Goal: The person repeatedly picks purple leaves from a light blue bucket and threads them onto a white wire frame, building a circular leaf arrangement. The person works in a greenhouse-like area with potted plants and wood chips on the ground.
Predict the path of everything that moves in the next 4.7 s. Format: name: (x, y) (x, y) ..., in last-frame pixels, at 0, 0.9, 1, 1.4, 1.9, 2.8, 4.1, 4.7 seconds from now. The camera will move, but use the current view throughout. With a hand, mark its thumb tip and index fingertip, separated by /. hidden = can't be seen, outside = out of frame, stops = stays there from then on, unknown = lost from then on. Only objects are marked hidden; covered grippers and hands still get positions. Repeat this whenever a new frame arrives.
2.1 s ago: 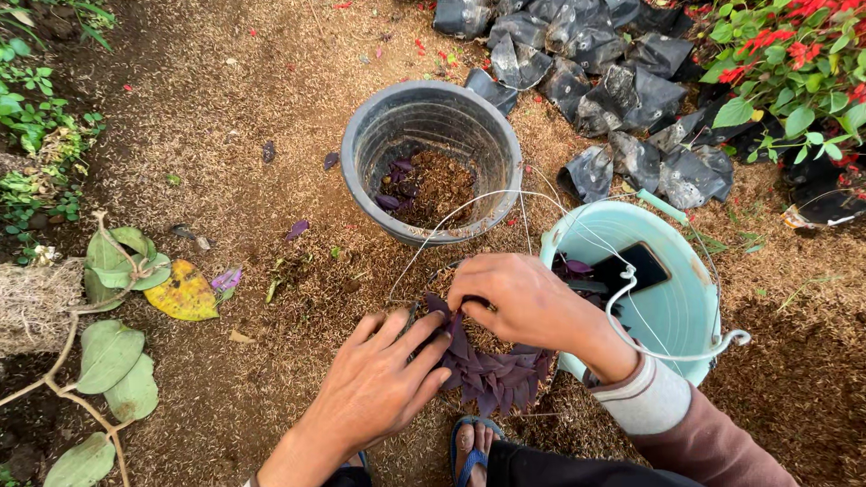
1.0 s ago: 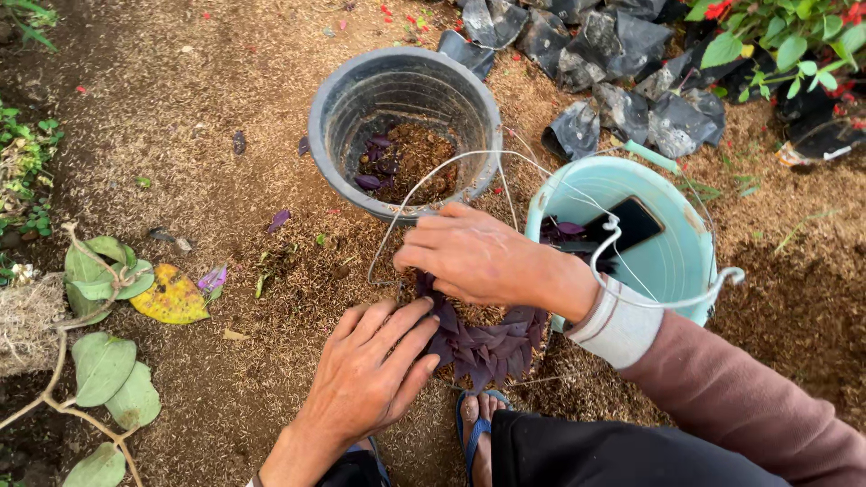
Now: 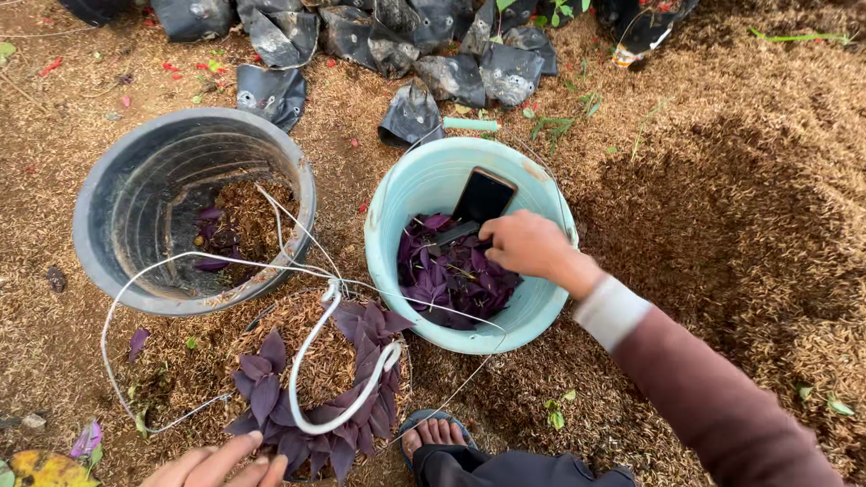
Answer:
purple leaf cutting: hidden (491, 266) (505, 280) (539, 287) (454, 382) (265, 374) (247, 383) (242, 381)
left hand: (273, 463)/(265, 459) (280, 474)/(270, 463) (282, 475)/(271, 462) (284, 485)/(264, 466) (278, 442)/(263, 410) (274, 432)/(246, 391) (254, 441)/(231, 404) (282, 444)/(264, 412)
right hand: (492, 254)/(485, 238) (501, 260)/(498, 251) (512, 266)/(515, 259) (584, 295)/(527, 273) (457, 389)/(440, 379) (278, 359)/(266, 353) (255, 372)/(249, 366) (254, 378)/(248, 371)

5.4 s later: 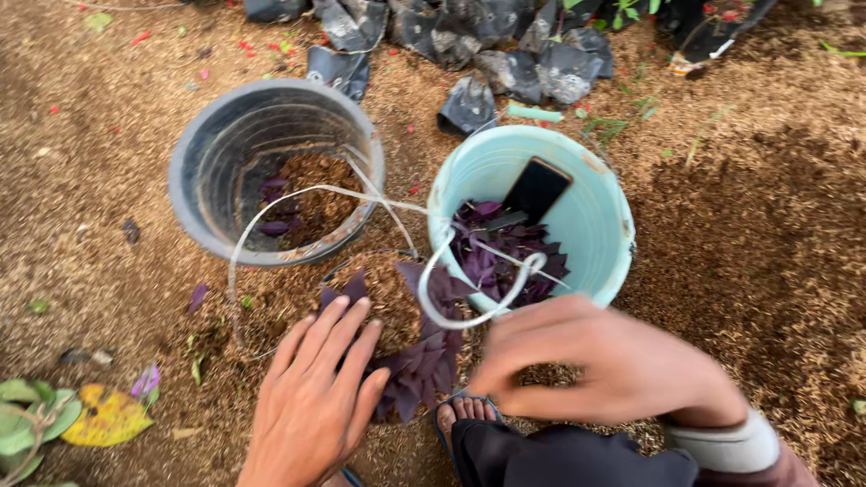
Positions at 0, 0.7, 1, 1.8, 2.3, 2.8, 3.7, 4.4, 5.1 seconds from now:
purple leaf cutting: hidden hidden (534, 234) (439, 290) (372, 315) (388, 336) (416, 290) (352, 305) (344, 293)
left hand: (381, 371)/(370, 323) (350, 389)/(351, 362) (352, 386)/(355, 361) (425, 317)/(414, 285) (357, 330)/(349, 300) (359, 350)/(343, 317) (331, 301)/(331, 283) (319, 309)/(312, 286) (305, 327)/(296, 283)
right hand: (515, 413)/(496, 394) (540, 234)/(540, 232) (553, 227)/(552, 226) (460, 286)/(454, 282) (594, 307)/(560, 282) (399, 351)/(389, 333) (415, 301)/(408, 289) (354, 310)/(349, 301) (353, 299)/(347, 293)

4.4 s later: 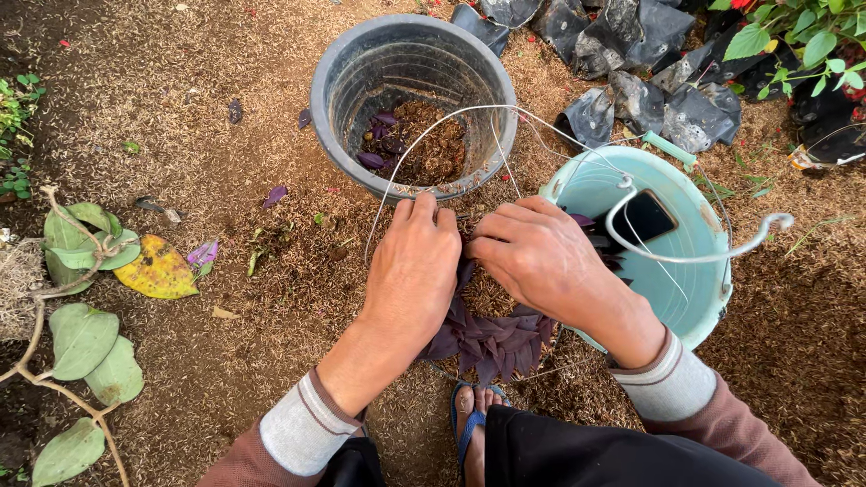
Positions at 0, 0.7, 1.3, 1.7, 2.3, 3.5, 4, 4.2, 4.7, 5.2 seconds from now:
purple leaf cutting: (467, 260) (459, 247) (469, 238) stops
left hand: (437, 252)/(439, 229) (435, 262)/(445, 218) (463, 297)/(481, 272) (462, 297)/(487, 258) (457, 303)/(490, 279) (457, 310)/(492, 286) (456, 317)/(486, 298) (454, 316)/(478, 302) (449, 320)/(481, 301) (468, 323)/(501, 298)
right hand: (480, 263)/(479, 253) (479, 254)/(475, 246) (493, 249)/(478, 179) (753, 411)/(721, 392) (599, 279)/(600, 269) (620, 198)/(614, 189) (573, 284)/(573, 276) (567, 291)/(567, 282) (618, 265)/(614, 259) (619, 259)/(618, 258)

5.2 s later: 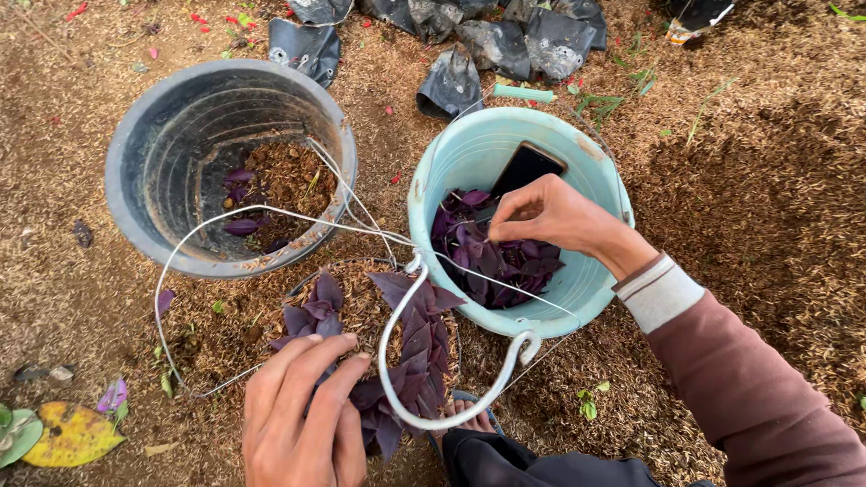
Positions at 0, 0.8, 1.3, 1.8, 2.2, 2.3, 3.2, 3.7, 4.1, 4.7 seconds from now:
purple leaf cutting: (483, 253) (430, 300) (354, 315) (358, 351) (334, 291) (344, 282) (326, 302) (321, 306) (321, 309) (362, 288)
left hand: (336, 397)/(356, 359) (412, 346)/(396, 304) (316, 361)/(305, 300) (307, 403)/(274, 312) (281, 388)/(272, 354) (295, 394)/(290, 362) (299, 402)/(300, 372) (295, 405)/(296, 380) (297, 404)/(299, 376) (310, 404)/(318, 374)
right hand: (495, 237)/(496, 235) (440, 287)/(447, 288) (620, 318)/(591, 296) (357, 376)/(345, 339) (356, 304)/(361, 291) (352, 304)/(359, 288) (331, 311)/(323, 293) (332, 315)/(322, 295) (335, 317)/(323, 301) (457, 463)/(425, 446)

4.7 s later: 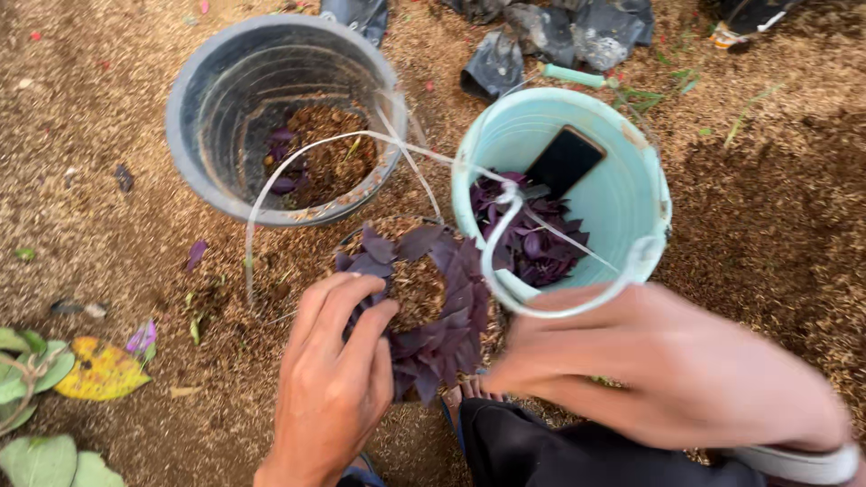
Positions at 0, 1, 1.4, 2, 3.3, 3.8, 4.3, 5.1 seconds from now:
purple leaf cutting: hidden (543, 222) (506, 273) (457, 244) (394, 252) (394, 250) (394, 252) (410, 232)
left hand: (374, 335)/(388, 305) (396, 325)/(420, 294) (487, 293)/(474, 254) (431, 255)/(425, 214) (388, 315)/(390, 288) (387, 312)/(385, 276) (383, 310)/(382, 271) (365, 331)/(376, 300)
right hand: (538, 391)/(508, 370) (554, 228)/(552, 223) (499, 277)/(492, 268) (454, 251)/(439, 236) (410, 265)/(419, 251) (412, 262)/(419, 248) (410, 265)/(421, 251) (538, 191)/(539, 186)

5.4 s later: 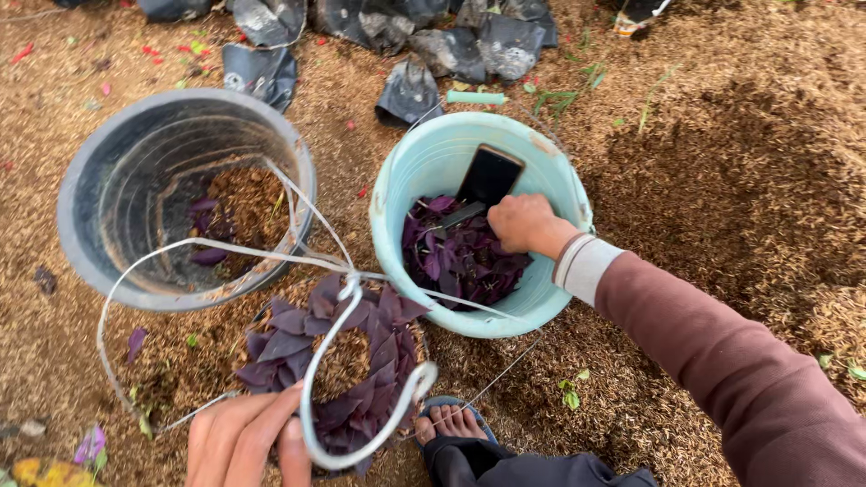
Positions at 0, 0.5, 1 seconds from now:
purple leaf cutting: hidden (505, 235) (405, 344)
left hand: (290, 420)/(293, 388) (296, 404)/(299, 381) (371, 376)/(358, 337)
right hand: (508, 244)/(504, 233) (520, 237)/(520, 233) (425, 327)/(408, 319)

